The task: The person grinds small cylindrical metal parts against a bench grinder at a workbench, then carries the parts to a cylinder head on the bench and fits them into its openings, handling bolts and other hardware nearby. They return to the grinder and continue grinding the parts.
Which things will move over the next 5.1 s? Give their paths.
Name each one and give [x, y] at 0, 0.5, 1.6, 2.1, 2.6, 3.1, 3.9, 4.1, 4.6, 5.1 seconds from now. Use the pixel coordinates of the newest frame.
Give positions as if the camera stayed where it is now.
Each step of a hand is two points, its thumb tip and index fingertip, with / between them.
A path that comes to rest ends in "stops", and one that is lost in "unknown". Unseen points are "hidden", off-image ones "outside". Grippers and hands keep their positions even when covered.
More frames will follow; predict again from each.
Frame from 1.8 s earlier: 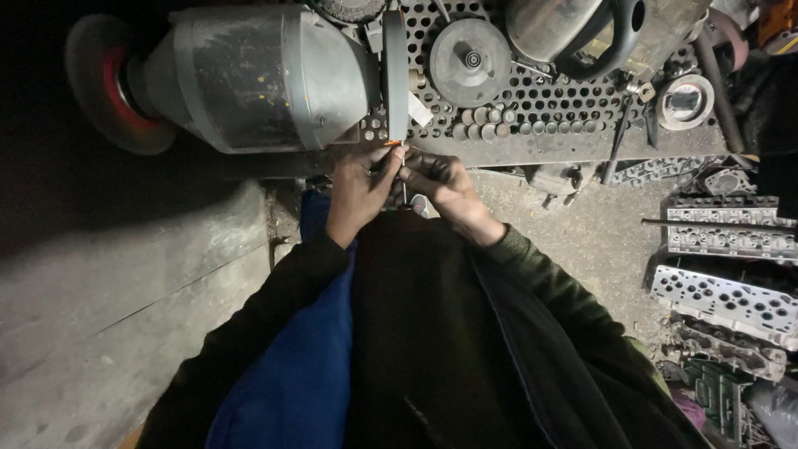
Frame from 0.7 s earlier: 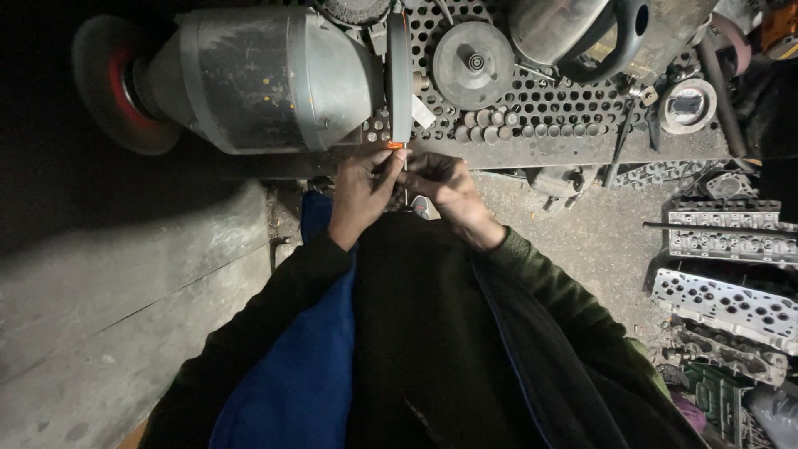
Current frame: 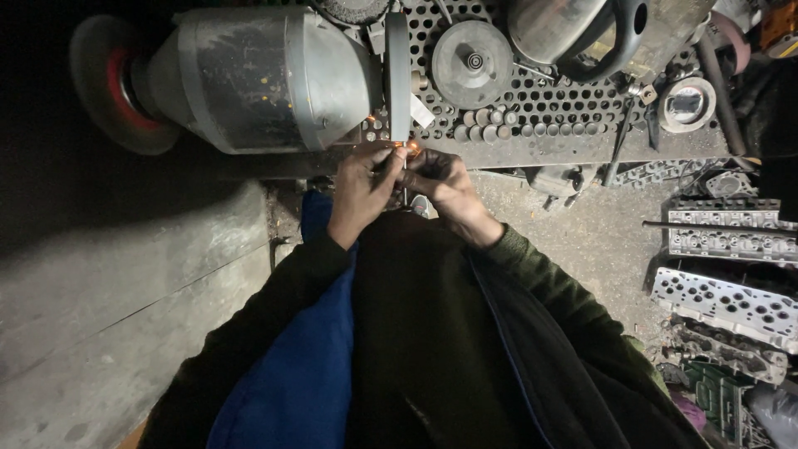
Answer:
right hand: [424, 187]/[413, 178] [418, 187]/[411, 179] [416, 187]/[407, 175] [417, 188]/[410, 176] [406, 175]/[411, 168] [402, 170]/[412, 161] [410, 176]/[402, 174] [410, 180]/[409, 174] [406, 165]/[417, 164] [408, 166]/[408, 158]

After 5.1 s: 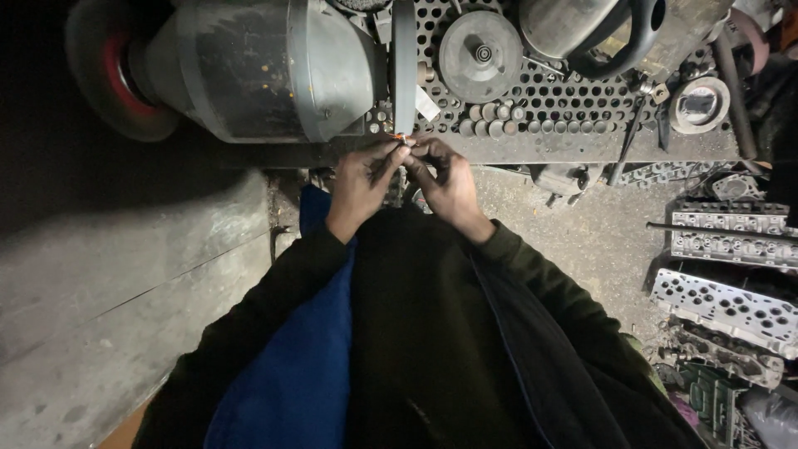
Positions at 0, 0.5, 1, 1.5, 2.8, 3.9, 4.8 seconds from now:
steel engine valve: [407, 157] [487, 164] [578, 118] hidden hidden hidden hidden
steel engine valve: [544, 65] [544, 65] [544, 65] [540, 66] [400, 184] [404, 172] [405, 172]
left hand: [404, 153]/[404, 148] [433, 177]/[423, 177] [445, 179]/[442, 182] [441, 187]/[435, 184] [403, 160]/[409, 159] [411, 148]/[417, 154] [411, 149]/[410, 151]
right hand: [409, 159]/[410, 151] [515, 168]/[510, 164] [572, 111]/[574, 105] [555, 94]/[558, 66] [422, 196]/[407, 177] [429, 184]/[410, 162] [433, 186]/[411, 169]

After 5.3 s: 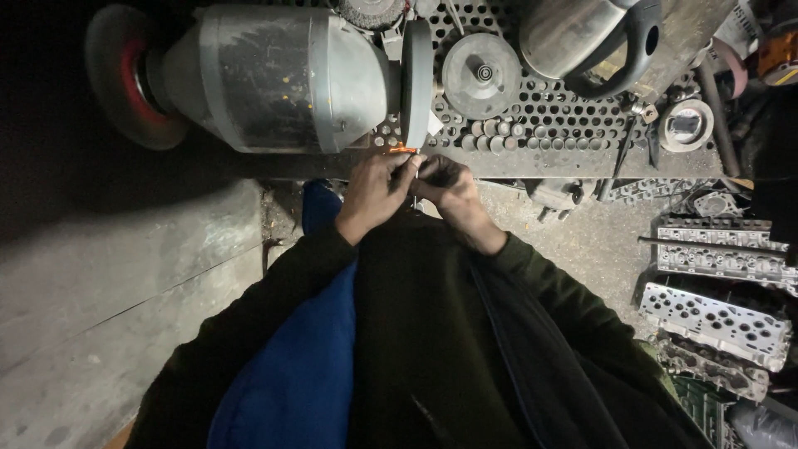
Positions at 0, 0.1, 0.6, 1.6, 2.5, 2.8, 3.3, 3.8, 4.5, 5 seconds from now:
right hand: [430, 193]/[418, 180] [421, 191]/[417, 180] [420, 191]/[415, 182] [423, 193]/[413, 183] [433, 194]/[422, 183] [439, 191]/[423, 179] [422, 191]/[417, 182] [429, 197]/[421, 182] [427, 201]/[417, 187] [414, 179]/[420, 171]

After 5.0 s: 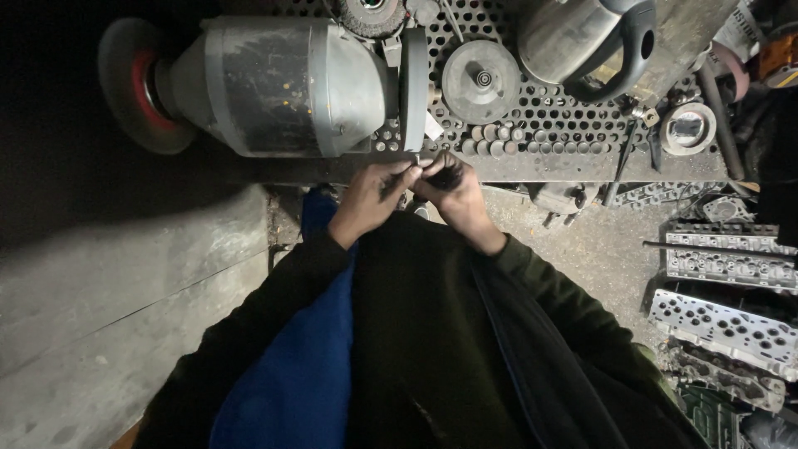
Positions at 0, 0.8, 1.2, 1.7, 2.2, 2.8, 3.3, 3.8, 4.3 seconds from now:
steel engine valve: [415, 173] [414, 171] [413, 172] [415, 170] [415, 171] [408, 219] [453, 225] [584, 147] hidden
left hand: [418, 175]/[418, 167] [416, 172]/[417, 162] [415, 172]/[416, 164] [419, 171]/[425, 158] [416, 170]/[420, 160] [317, 158]/[311, 161] [427, 216]/[420, 214] [557, 154]/[544, 143] [563, 145]/[553, 135]
right hand: [414, 184]/[419, 175] [420, 177]/[414, 175] [418, 182]/[413, 174] [419, 179]/[423, 173] [423, 176]/[418, 181] [409, 228]/[400, 224] [457, 235]/[451, 224] [592, 168]/[597, 140] [583, 181]/[584, 139]

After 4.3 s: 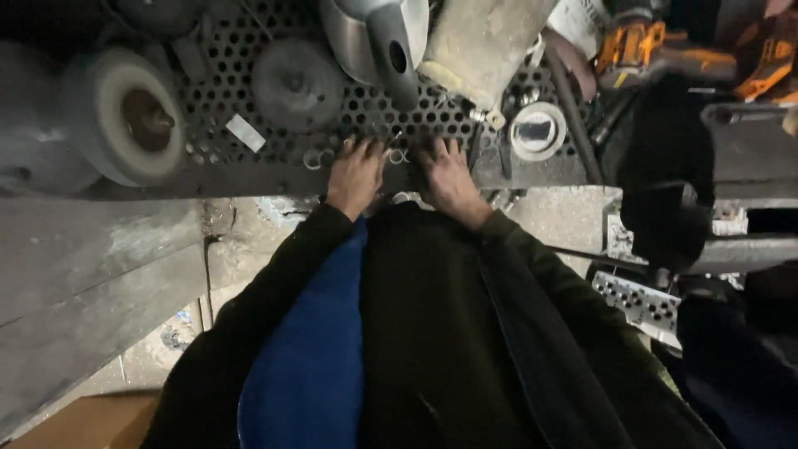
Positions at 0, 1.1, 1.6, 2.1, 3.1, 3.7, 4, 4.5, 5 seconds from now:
bunch of engine valves: [399, 156] [406, 143] [401, 159] [394, 165] [393, 332] [418, 378] [413, 361] [402, 381] [412, 398]
left hand: [387, 157]/[379, 145] [402, 151]/[398, 142] [399, 160]/[392, 154] [399, 177]/[397, 156] [393, 339]/[393, 335] [430, 422]/[434, 407] [432, 431]/[421, 420] [417, 335]/[413, 328] [371, 174]/[371, 161]
right hand: [422, 191]/[417, 147] [405, 178]/[413, 137] [410, 175]/[404, 151] [411, 161]/[406, 149] [409, 308]/[386, 312] [418, 354]/[405, 346] [416, 357]/[405, 364] [396, 377]/[382, 384] [415, 392]/[396, 399]

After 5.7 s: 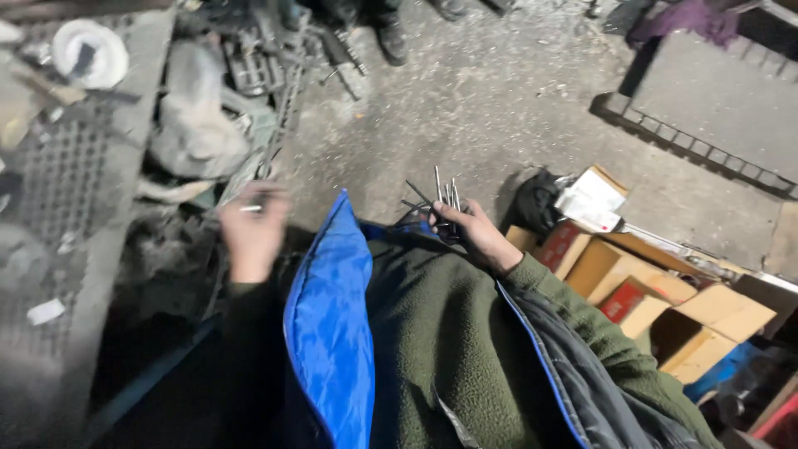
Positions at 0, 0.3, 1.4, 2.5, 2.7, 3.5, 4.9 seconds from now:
bunch of engine valves: [444, 207] [628, 142] outside outside outside outside outside
left hand: [283, 200]/[281, 192] [644, 162]/[639, 154] outside outside outside outside outside
right hand: [437, 205]/[432, 216] [618, 142]/[594, 156] outside outside unknown

